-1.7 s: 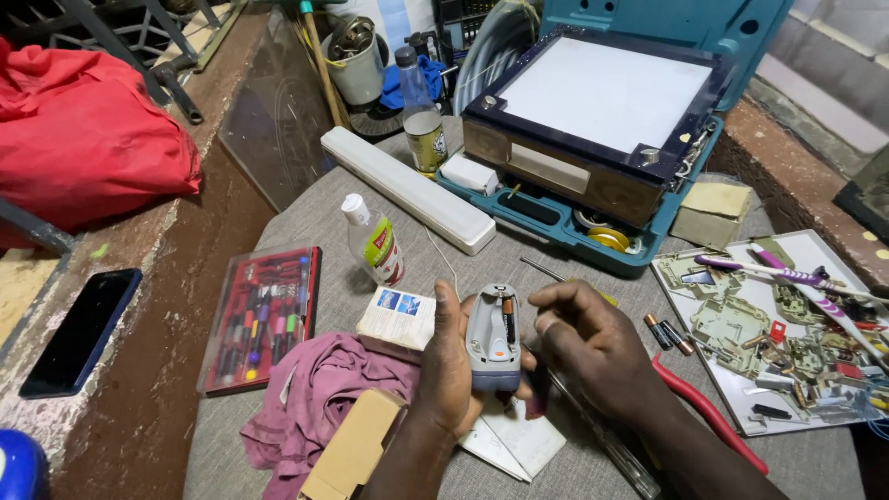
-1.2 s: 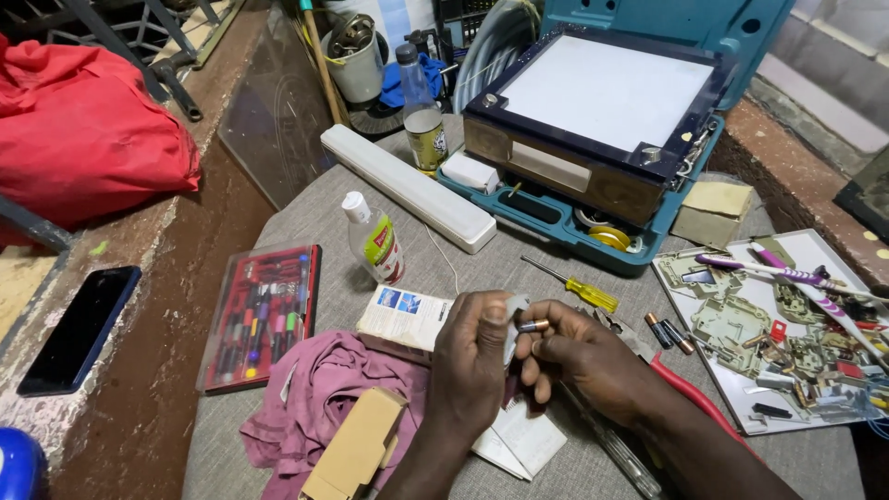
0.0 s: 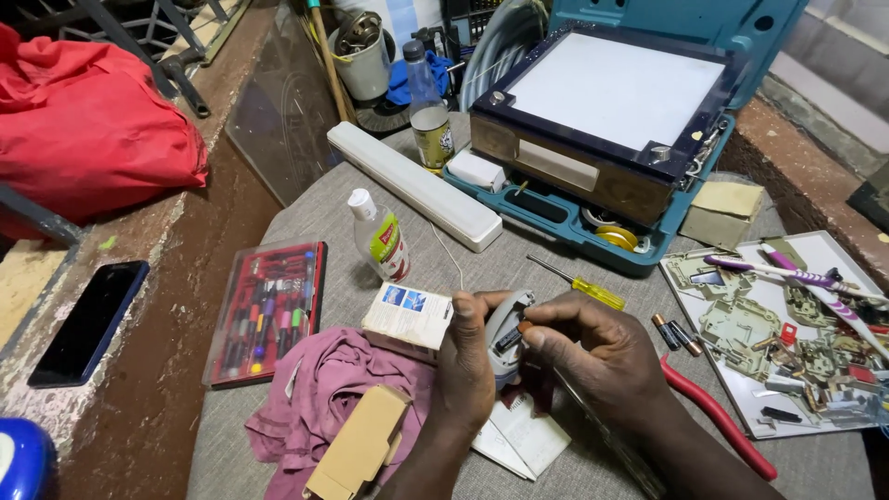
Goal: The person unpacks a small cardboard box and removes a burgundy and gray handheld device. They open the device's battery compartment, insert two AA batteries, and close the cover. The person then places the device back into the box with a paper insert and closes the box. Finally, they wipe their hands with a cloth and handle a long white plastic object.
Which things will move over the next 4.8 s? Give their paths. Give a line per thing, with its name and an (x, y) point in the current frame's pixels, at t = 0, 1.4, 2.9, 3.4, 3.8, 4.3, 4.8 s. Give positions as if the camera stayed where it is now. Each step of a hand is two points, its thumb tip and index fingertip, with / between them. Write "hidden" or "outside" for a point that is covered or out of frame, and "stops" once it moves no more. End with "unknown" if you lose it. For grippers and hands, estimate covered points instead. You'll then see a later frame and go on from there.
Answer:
burgundy and gray electric shaver: (506, 337) (512, 340) (494, 327) (498, 331) (503, 337) (490, 330) (481, 326)
black and copper AA battery: (510, 337) (501, 321) hidden (642, 327) stops
left hand: (460, 303)/(524, 307) (455, 289)/(529, 306) (438, 294)/(504, 281) (426, 298)/(506, 281) (431, 304)/(518, 288) (415, 302)/(498, 277) (402, 302)/(482, 276)
right hand: (529, 339)/(522, 327) (561, 303)/(548, 295) (647, 280)/(630, 268) (546, 349)/(518, 327) (536, 368)/(520, 345) (543, 337)/(538, 331) (514, 405)/(519, 345)

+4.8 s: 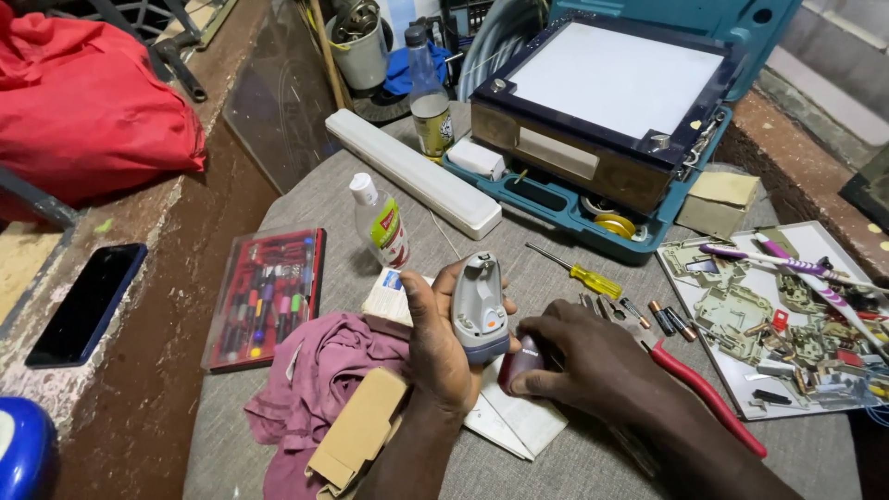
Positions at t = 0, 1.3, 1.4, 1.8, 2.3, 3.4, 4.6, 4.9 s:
burgundy and gray electric shaver: (481, 308) (520, 335) (521, 335) (519, 338) (518, 329) (534, 317) (562, 312) (573, 314)
burgundy battery cover: (521, 365) (530, 318) (529, 320) (524, 321) (523, 317) (546, 310) (572, 301) (591, 295)
small brown cardboard box: (358, 428) (358, 428) (358, 428) (358, 428) (358, 428) (358, 428) (395, 389) (448, 266)
left hand: (404, 284)/(482, 261) (468, 276)/(529, 287) (468, 276)/(529, 288) (470, 275)/(544, 305) (472, 275)/(551, 291) (445, 280)/(516, 281) (378, 355)/(321, 289) (406, 260)/(395, 239)
right hand: (512, 386)/(517, 330) (555, 310)/(540, 277) (554, 308)/(541, 276) (545, 312)/(537, 281) (540, 328)/(540, 287) (535, 338)/(543, 304) (549, 314)/(556, 285) (563, 308)/(564, 271)

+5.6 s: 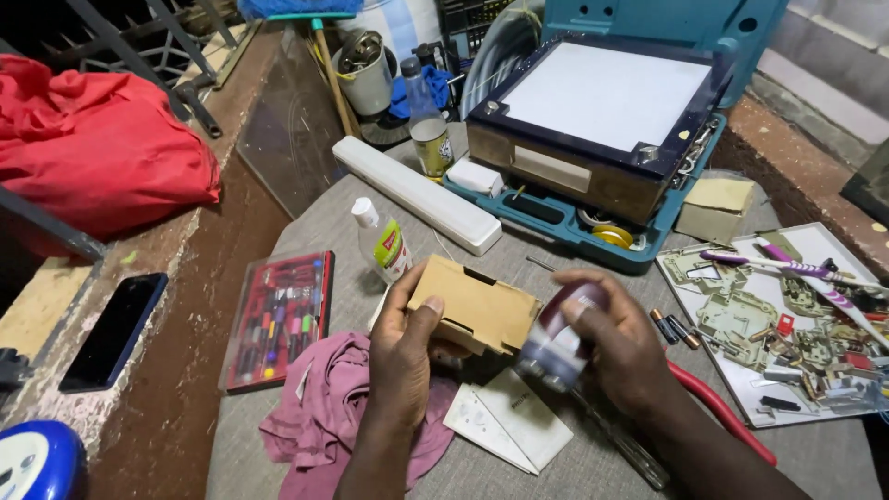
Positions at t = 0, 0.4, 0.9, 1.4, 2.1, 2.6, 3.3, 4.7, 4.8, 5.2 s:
burgundy and gray electric shaver: (563, 336) (593, 317) (583, 316) (577, 308) (561, 302) (545, 308) (556, 299) (586, 305) (587, 296) (604, 327)
burgundy battery cover: (576, 306) (597, 294) (593, 293) (593, 290) (580, 293) (565, 301) (566, 313) (605, 309) (611, 299) (613, 320)
small brown cardboard box: (475, 306) (455, 414) (465, 454) (465, 454) (465, 454) (465, 454) (465, 454) (500, 329) (500, 329) (506, 345)
gray translucent shaver cap: (488, 358) (488, 358) (488, 358) (503, 363) (490, 293) (504, 307) (537, 268) (549, 296) (550, 285) hidden
left hand: (435, 302)/(424, 264) (441, 350)/(469, 346) (467, 365)/(500, 334) (493, 368)/(510, 342) (484, 317)/(477, 271) (512, 328)/(497, 275) (461, 443)/(482, 393) (512, 382)/(471, 306) (510, 376)/(458, 301) (502, 392)/(480, 304)
right hand: (574, 305)/(560, 282) (616, 268)/(591, 271) (597, 272)/(586, 268) (599, 271)/(587, 269) (574, 292)/(571, 271) (555, 309)/(552, 280) (567, 318)/(563, 288) (622, 297)/(596, 277) (607, 290)/(594, 276) (595, 318)/(578, 306)

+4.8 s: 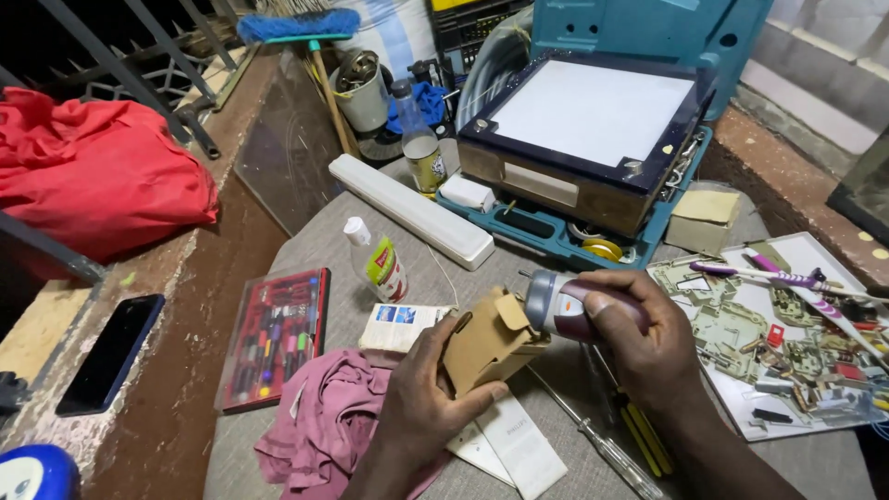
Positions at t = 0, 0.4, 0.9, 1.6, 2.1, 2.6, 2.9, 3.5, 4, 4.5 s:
burgundy and gray electric shaver: (576, 308) (594, 339) hidden hidden hidden hidden hidden hidden hidden hidden
burgundy battery cover: (600, 311) (602, 332) hidden hidden hidden hidden hidden hidden hidden hidden
small brown cardboard box: (492, 343) (498, 359) (506, 359) (509, 349) (569, 320) (579, 319) (578, 316) (565, 310) stops
white folded paper leaflet: (525, 447) (525, 447) (525, 447) (525, 447) (536, 470) (425, 416) (484, 438) (495, 441) (497, 420) (466, 398)
white instruction leaflet with diagrams: (474, 447) (474, 447) (474, 447) (474, 447) (474, 447) (474, 447) (474, 447) (541, 443) (537, 434) (500, 361)
left hand: (502, 390)/(450, 315) (495, 406)/(472, 318) (507, 410)/(477, 327) (502, 400)/(468, 313) (489, 489)/(546, 444) (415, 439)/(432, 398) (457, 468)/(485, 407) (495, 476)/(491, 424) (495, 420)/(473, 411) (453, 381)/(440, 380)
right hand: (595, 302)/(582, 288) (584, 331)/(568, 318) (563, 333)/(548, 341) (523, 356)/(536, 286) (586, 301)/(590, 270) (591, 300)/(598, 267) (592, 298)/(598, 265) (567, 304)/(595, 288) (573, 305)/(612, 253) (517, 348)/(504, 351)

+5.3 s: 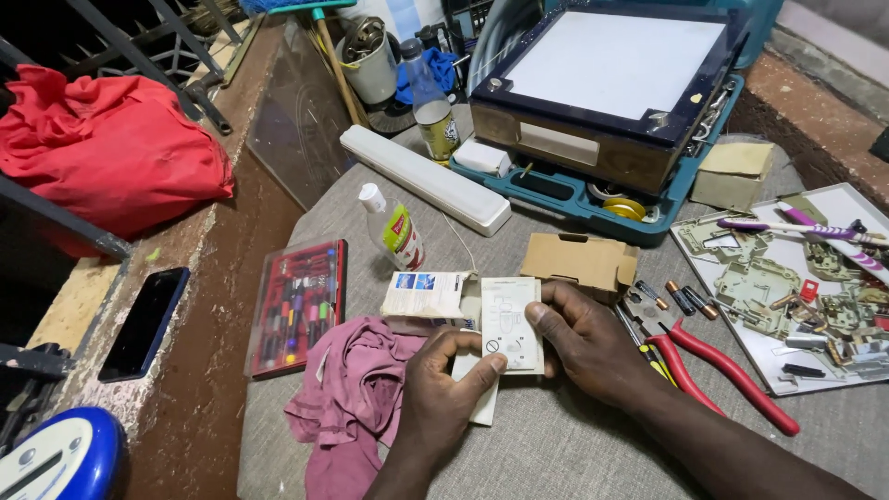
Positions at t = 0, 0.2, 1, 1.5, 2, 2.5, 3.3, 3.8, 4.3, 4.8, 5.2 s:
white folded paper leaflet: (478, 389) (479, 395) (483, 396) (484, 396) (487, 399) (476, 401) (487, 406) stops
white instruction leaflet with diagrams: (511, 326) (510, 327) (512, 327) (512, 331) (507, 337) (545, 291) (510, 339) (488, 328) (489, 325) (489, 340) (494, 340)
left hand: (500, 358)/(492, 352) (497, 356)/(490, 357) (478, 356)/(495, 353) (488, 358)/(498, 349) (488, 351)/(498, 358) (467, 336)/(468, 363) (482, 353)/(492, 347) (483, 349)/(485, 342) (483, 349)/(489, 340) (467, 347)/(476, 335) (473, 349)/(484, 345)
right hand: (530, 309)/(515, 308) (530, 309)/(513, 310) (534, 306)/(517, 308) (531, 309)/(514, 308) (511, 335)/(503, 296) (546, 296)/(550, 290) (520, 321)/(507, 307) (497, 375)/(495, 316) (501, 366)/(493, 311) (518, 337)/(498, 323) (506, 352)/(510, 335)

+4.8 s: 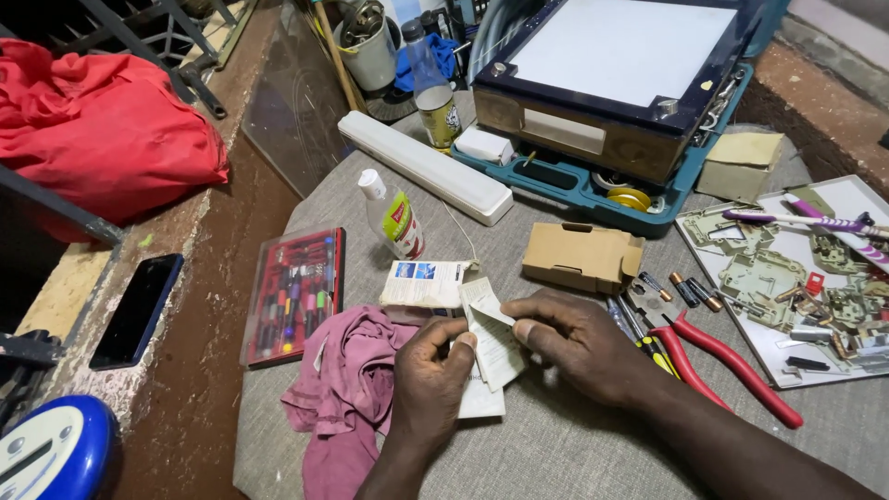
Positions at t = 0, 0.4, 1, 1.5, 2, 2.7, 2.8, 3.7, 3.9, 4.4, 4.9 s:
small brown cardboard box: (582, 256) (582, 256) (582, 256) (582, 256) (590, 272) (598, 291) (597, 291) (593, 300) (589, 303) (583, 305) (570, 313)
white instruction leaflet with diagrams: (492, 331) (497, 331) (500, 350) (538, 298) (620, 233) (608, 254) (610, 253) (586, 272) (581, 273) (576, 278) (567, 281)
left hand: (469, 338)/(478, 326) (475, 340)/(486, 336) (482, 368)/(477, 320) (500, 342)/(471, 279) (616, 286)/(590, 222) (577, 316)/(550, 242) (582, 320)/(550, 247) (574, 313)/(542, 259) (566, 315)/(540, 259) (559, 308)/(553, 254) (539, 325)/(548, 280)
right hand: (521, 329)/(500, 313) (509, 343)/(513, 326) (511, 348)/(505, 294) (562, 286)/(551, 250) (633, 233)/(656, 223) (630, 255)/(636, 215) (639, 258)/(634, 210) (637, 264)/(619, 238) (632, 267)/(606, 245) (636, 277)/(613, 242) (585, 312)/(582, 288)

